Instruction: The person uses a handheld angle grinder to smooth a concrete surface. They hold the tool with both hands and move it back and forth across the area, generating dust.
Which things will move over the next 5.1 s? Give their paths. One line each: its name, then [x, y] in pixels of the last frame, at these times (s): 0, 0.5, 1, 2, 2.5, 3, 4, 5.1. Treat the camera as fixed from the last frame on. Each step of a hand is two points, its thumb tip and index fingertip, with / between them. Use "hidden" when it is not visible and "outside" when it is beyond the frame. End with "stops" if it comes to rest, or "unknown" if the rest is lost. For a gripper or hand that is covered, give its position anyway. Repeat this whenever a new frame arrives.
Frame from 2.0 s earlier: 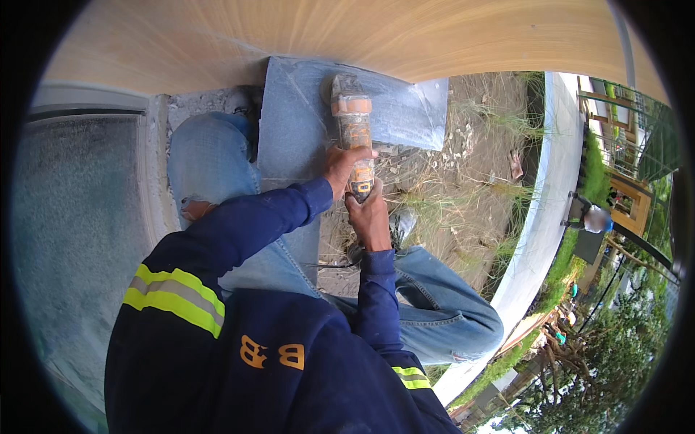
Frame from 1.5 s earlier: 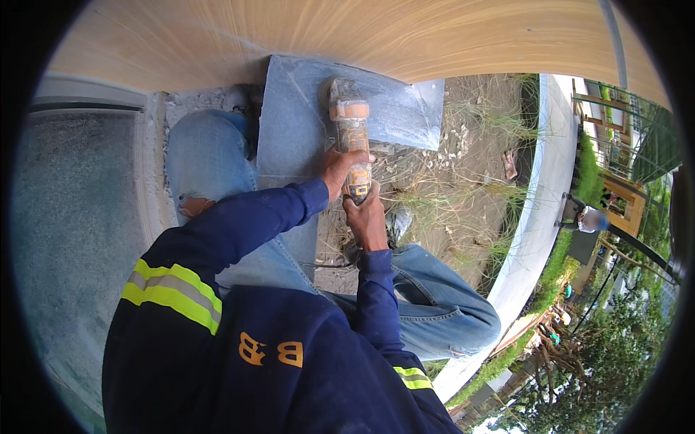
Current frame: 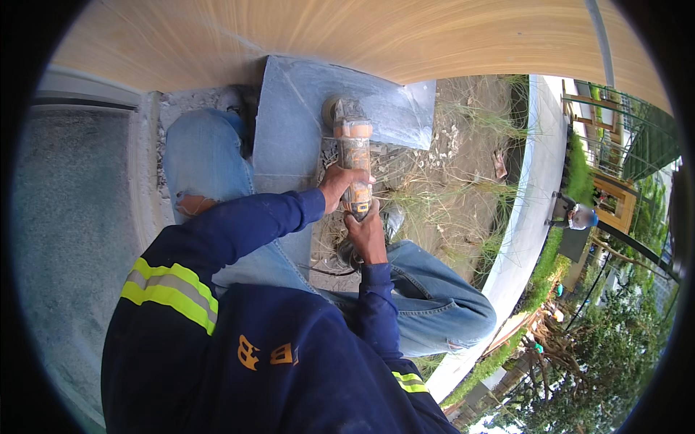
orange and gray angle grinder: [355, 154] [361, 162] [364, 151] [360, 146] [363, 143] [365, 138] [359, 156] [340, 159]
left hand: [371, 180]/[369, 172] [375, 187]/[373, 179] [375, 178]/[374, 171] [375, 171]/[373, 164] [376, 166]/[374, 159] [378, 158]/[375, 153] [374, 179]/[371, 172] [360, 181]/[357, 178]
right hand: [348, 215]/[366, 202] [349, 219]/[367, 207] [349, 210]/[367, 199] [350, 203]/[366, 193] [349, 201]/[366, 192] [350, 194]/[367, 186] [350, 215]/[368, 203] [335, 235]/[342, 230]

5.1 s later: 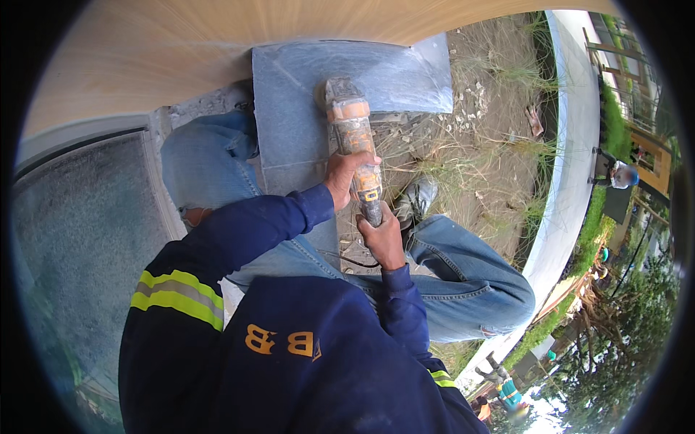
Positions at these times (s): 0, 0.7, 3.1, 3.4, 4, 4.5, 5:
orange and gray angle grinder: [355, 137] [366, 116] [352, 111] [378, 115] [349, 112] [383, 103] [397, 106]
left hand: [377, 158]/[376, 155] [383, 136]/[381, 134] [380, 134]/[372, 135] [400, 144]/[393, 144] [377, 132]/[371, 135] [402, 131]/[397, 133] [411, 133]/[405, 133]
right hand: [361, 217]/[369, 211] [362, 199]/[368, 188] [356, 191]/[365, 179] [369, 196]/[375, 189] [362, 193]/[370, 180] [372, 184]/[378, 176] [374, 181]/[381, 176]

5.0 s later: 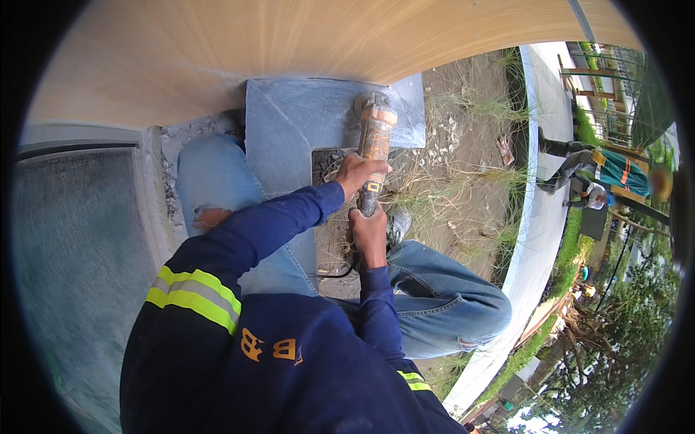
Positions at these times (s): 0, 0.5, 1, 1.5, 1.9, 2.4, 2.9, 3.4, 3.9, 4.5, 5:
orange and gray angle grinder: [375, 141] [344, 136] [320, 139] [317, 140] [379, 149] [345, 146] [355, 148] [358, 149] [364, 144] [356, 140] [348, 143]
left hand: [386, 166]/[381, 166] [362, 161]/[357, 162] [345, 161]/[341, 163] [342, 162]/[338, 163] [390, 175]/[386, 177] [366, 171]/[361, 172] [374, 171]/[369, 170] [376, 174]/[372, 172] [379, 171]/[375, 169] [373, 166]/[370, 166] [368, 167]/[365, 166]
right hand: [353, 211]/[358, 206] [338, 214]/[346, 205] [330, 217]/[340, 207] [326, 219]/[337, 207] [355, 221]/[362, 218] [344, 223]/[352, 214] [349, 221]/[360, 212] [350, 221]/[362, 213] [350, 216]/[360, 208] stops

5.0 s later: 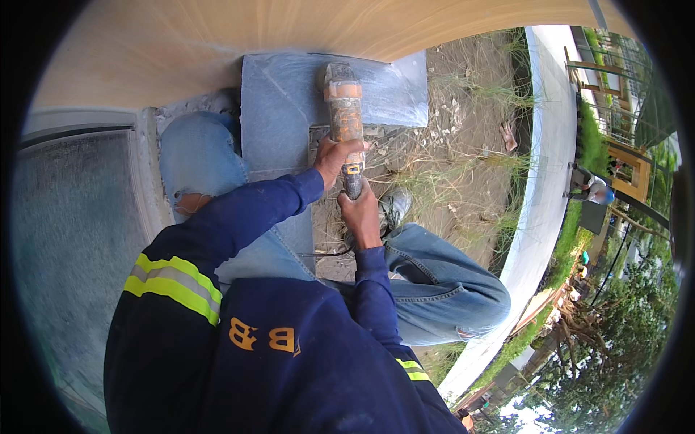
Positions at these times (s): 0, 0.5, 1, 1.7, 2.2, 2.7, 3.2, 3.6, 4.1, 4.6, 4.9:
orange and gray angle grinder: [346, 119] [355, 120] [359, 117] [354, 117] [379, 122] [322, 125] [332, 119] [380, 128] [339, 128] [326, 131] [377, 134]
left hand: [367, 144]/[364, 143] [371, 146]/[367, 144] [372, 145]/[369, 143] [370, 144]/[365, 143] [389, 148]/[383, 148] [349, 145]/[345, 147] [354, 144]/[349, 146] [389, 155]/[383, 155] [360, 154]/[356, 154] [352, 156]/[348, 157] [388, 163]/[383, 162]
right hand: [343, 194]/[355, 184] [344, 195]/[356, 186] [344, 193]/[355, 184] [341, 193]/[350, 186] [353, 193]/[361, 187] [333, 201]/[343, 190] [333, 199]/[342, 190] [352, 198]/[358, 194] [339, 206]/[349, 197] [334, 209]/[344, 199] [351, 207]/[359, 203]

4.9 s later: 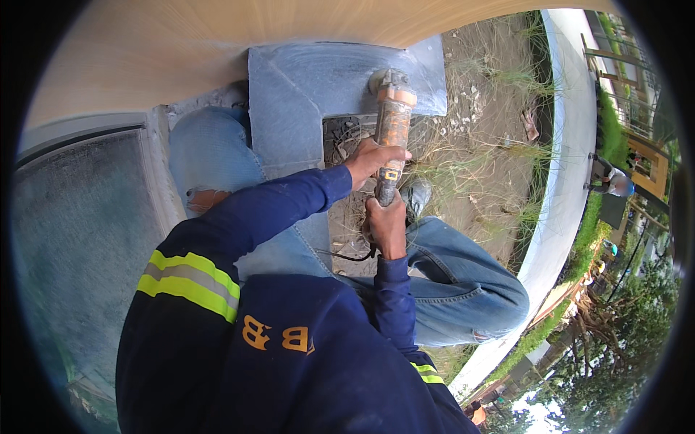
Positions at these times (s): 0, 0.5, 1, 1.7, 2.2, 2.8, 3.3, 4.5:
orange and gray angle grinder: [393, 124] [363, 127] [344, 134] [367, 128] [361, 123] [361, 126] [363, 121] [378, 128]
left hand: [405, 155]/[400, 153] [383, 156]/[379, 154] [369, 160]/[368, 160] [385, 159]/[382, 156] [380, 152]/[378, 148] [382, 153]/[379, 151] [382, 150]/[380, 147] [390, 157]/[388, 156]
right hand: [367, 200]/[377, 196] [360, 206]/[369, 199] [354, 211]/[364, 202] [359, 207]/[367, 200] [356, 202]/[364, 195] [356, 203]/[363, 198] [358, 200]/[365, 194] [360, 205]/[368, 199]

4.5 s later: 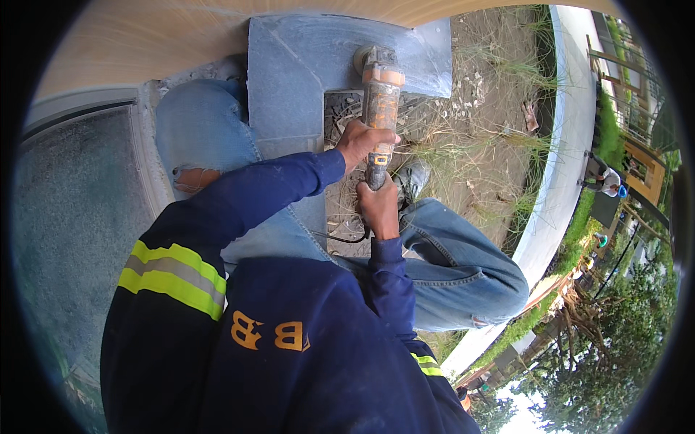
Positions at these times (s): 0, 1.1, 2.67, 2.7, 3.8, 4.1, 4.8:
orange and gray angle grinder: [381, 105] [373, 91] [376, 89] [373, 87] [380, 87] [370, 90] [379, 101]
left hand: [394, 135]/[390, 135] [389, 123]/[384, 122] [395, 118]/[389, 116] [394, 120]/[387, 117] [395, 118]/[388, 116] [393, 118]/[385, 116] [399, 130]/[392, 129]
right hand: [359, 183]/[367, 178] [355, 173]/[364, 166] [354, 167]/[363, 162] [354, 168]/[363, 163] [353, 166]/[362, 163] [353, 169]/[363, 164] [362, 183]/[372, 179]

